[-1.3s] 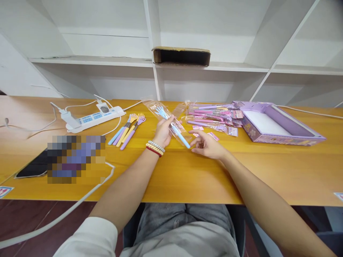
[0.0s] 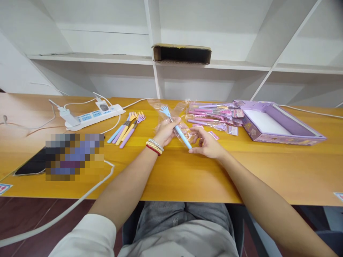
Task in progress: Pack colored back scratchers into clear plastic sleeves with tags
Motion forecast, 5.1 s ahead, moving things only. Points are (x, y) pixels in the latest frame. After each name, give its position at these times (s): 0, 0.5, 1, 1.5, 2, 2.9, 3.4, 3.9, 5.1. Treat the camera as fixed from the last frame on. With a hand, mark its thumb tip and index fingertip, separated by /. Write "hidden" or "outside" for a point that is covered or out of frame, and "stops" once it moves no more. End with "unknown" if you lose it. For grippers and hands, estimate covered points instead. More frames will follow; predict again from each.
blue back scratcher: (178, 128) (177, 127) (175, 123) (178, 122) (177, 122) (181, 124) (181, 123) (186, 133) (184, 135)
clear plastic sleeve: (173, 122) (171, 120) (167, 119) (170, 120) (173, 119) (179, 124) (180, 122) (187, 135) (183, 134)
left hand: (181, 119)/(179, 120) (179, 117)/(178, 120) (171, 113)/(175, 119) (168, 113)/(170, 116) (184, 122)/(182, 125) (191, 132)/(192, 134) (194, 133)/(194, 134) (194, 140)/(193, 146) (188, 145)/(182, 149)
right hand: (189, 153)/(189, 130) (191, 148)/(191, 130) (194, 137)/(198, 128) (199, 132)/(199, 130) (197, 135)/(196, 134) (192, 146)/(190, 132) (194, 145)/(192, 131) (190, 152)/(187, 133) (195, 158)/(187, 143)

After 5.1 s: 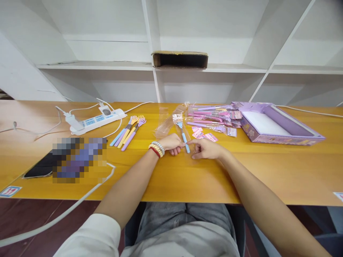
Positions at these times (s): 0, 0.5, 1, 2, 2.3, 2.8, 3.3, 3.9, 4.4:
left hand: (188, 147)/(182, 151) (187, 147)/(180, 150) (184, 157)/(189, 155) (192, 151)/(188, 153) (190, 148)/(184, 152) (188, 146)/(183, 151) (188, 144)/(180, 137) (187, 144)/(186, 145) (189, 145)/(186, 144)
right hand: (194, 159)/(186, 145) (196, 153)/(188, 146) (198, 150)/(190, 146) (194, 149)/(196, 150) (192, 145)/(197, 149) (191, 143)/(196, 147) stops

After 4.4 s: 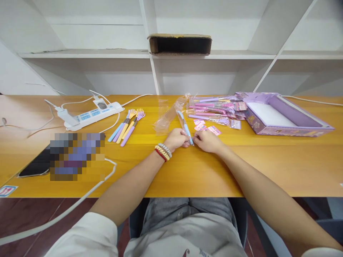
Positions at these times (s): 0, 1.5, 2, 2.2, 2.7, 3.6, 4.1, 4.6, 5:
blue back scratcher: (186, 128) (194, 119) (194, 119) (194, 118) (193, 119) (199, 113) (188, 137) (192, 153) (195, 161)
clear plastic sleeve: (184, 126) (191, 112) (190, 112) (191, 111) (191, 111) (196, 107) (185, 136) (189, 151) (191, 159)
left hand: (191, 138)/(188, 138) (195, 138)/(193, 135) (196, 138)/(192, 136) (195, 139)/(190, 137) (195, 139)/(189, 137) (196, 134)/(191, 131) (187, 124)/(180, 122) (193, 140)/(185, 131) (196, 146)/(193, 136)
right hand: (194, 138)/(197, 143) (198, 139)/(190, 137) (196, 139)/(190, 139) (196, 141)/(191, 141) (195, 141)/(189, 138) (196, 133)/(200, 135) (194, 156)/(197, 156) (194, 145)/(199, 144) (199, 136)/(196, 134)

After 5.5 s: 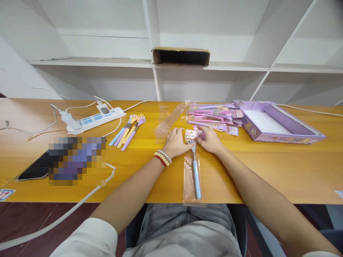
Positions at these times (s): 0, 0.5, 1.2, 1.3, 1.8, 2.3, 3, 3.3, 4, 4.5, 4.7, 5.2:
pink paper tag: (212, 136) (212, 136) (212, 136) (212, 136) (212, 136) (205, 140) (207, 139) (209, 132) (199, 130) stops
left hand: (194, 144)/(184, 130) (194, 145)/(189, 133) (193, 148)/(191, 130) (194, 148)/(192, 130) (185, 133)/(185, 129) (184, 133)/(185, 129) (184, 135)/(186, 129) (186, 137)/(188, 129) (185, 135)/(188, 134) (189, 136)/(188, 132) stops
right hand: (197, 138)/(196, 127) (196, 138)/(195, 131) (197, 134)/(194, 133) (197, 132)/(195, 133) (204, 130)/(203, 128) (200, 135)/(206, 130) (204, 142)/(210, 142) (206, 135)/(211, 135) (200, 130)/(201, 130) (203, 127)/(201, 131) (201, 130)/(203, 130) (202, 129)/(204, 126)

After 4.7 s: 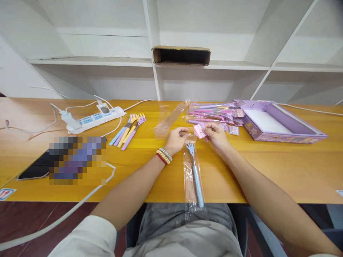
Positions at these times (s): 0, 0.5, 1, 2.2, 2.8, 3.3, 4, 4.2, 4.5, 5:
pink paper tag: (199, 131) (201, 130) (195, 130) (195, 130) (194, 130) (193, 131) stops
right hand: (202, 129)/(204, 130) (202, 129)/(204, 125) (198, 131)/(203, 131) (199, 130)/(200, 131) (200, 128)/(197, 128) (199, 131)/(197, 130) (197, 133)/(197, 133) (197, 133)/(195, 129) (198, 132)/(196, 133) (198, 132)/(197, 133)

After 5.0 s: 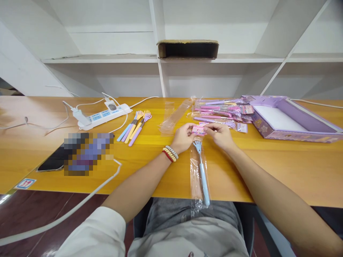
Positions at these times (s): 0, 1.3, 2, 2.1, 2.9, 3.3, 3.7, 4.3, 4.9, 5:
pink paper tag: (198, 130) (197, 133) (197, 133) (197, 134) (197, 135) (198, 135) (198, 138) (198, 137) (198, 134) (198, 134)
left hand: (197, 135)/(198, 127) (196, 135)/(197, 126) (194, 133)/(194, 125) (196, 131)/(194, 126) (194, 130)/(191, 124) (195, 132)/(192, 125) (195, 134)/(198, 132) (194, 136)/(197, 134) (196, 138)/(198, 127) (195, 138)/(199, 128)
right hand: (205, 128)/(203, 129) (202, 135)/(199, 133) (203, 136)/(200, 133) (203, 137)/(200, 134) (202, 130)/(201, 135) (203, 131)/(201, 133) (203, 134)/(199, 133) (205, 137)/(199, 137) (202, 139)/(197, 131) (202, 139)/(197, 132)

